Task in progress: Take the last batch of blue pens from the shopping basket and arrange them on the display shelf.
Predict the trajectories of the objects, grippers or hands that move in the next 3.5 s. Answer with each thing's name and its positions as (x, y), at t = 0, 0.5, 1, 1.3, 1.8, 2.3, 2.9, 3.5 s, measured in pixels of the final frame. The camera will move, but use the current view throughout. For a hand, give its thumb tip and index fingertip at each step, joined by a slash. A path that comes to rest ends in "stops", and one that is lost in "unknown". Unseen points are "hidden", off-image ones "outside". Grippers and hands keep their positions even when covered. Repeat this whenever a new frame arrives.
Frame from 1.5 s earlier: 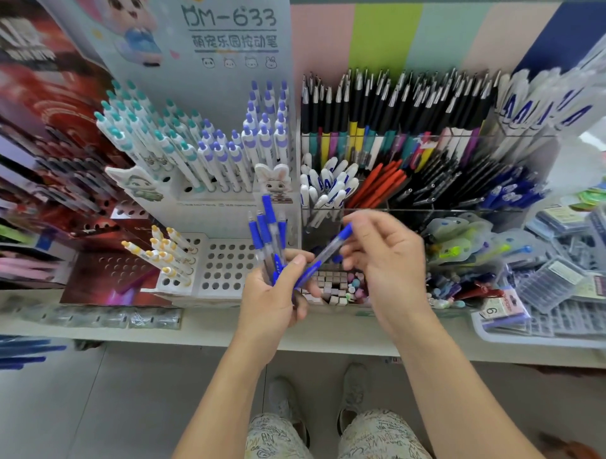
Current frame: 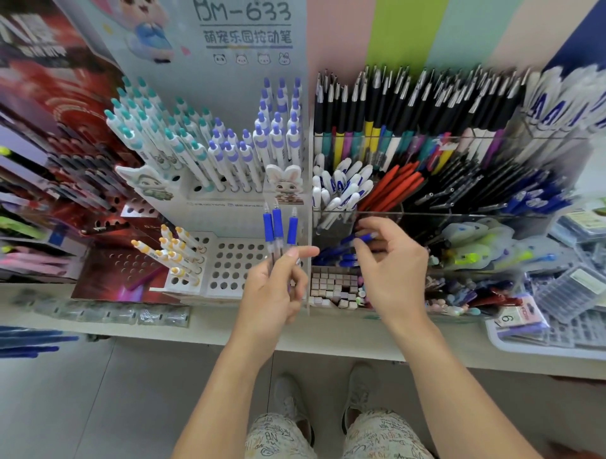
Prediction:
blue-grip clear pen: (291, 241) (316, 246) (329, 259) (350, 243) hidden hidden hidden hidden
blue-grip clear pen: (278, 237) (297, 242) (311, 242) (268, 233) (321, 251) (334, 250) hidden hidden
blue-grip clear pen: (270, 240) (283, 244) (296, 246) (259, 237) (305, 249) (298, 244) (343, 244) (333, 245)
left hand: (293, 249)/(317, 250) (311, 257)/(314, 259) (316, 258)/(329, 263) (275, 237)/(292, 243) (317, 259)/(316, 268) (286, 255)/(311, 265) (327, 259)/(334, 239) (303, 247)/(308, 239)
right hand: (358, 240)/(356, 226) (346, 261)/(335, 260) (346, 223)/(341, 227) (376, 213)/(376, 206) (340, 227)/(335, 235) (347, 239)/(353, 230) (366, 220)/(358, 230) (343, 231)/(344, 221)

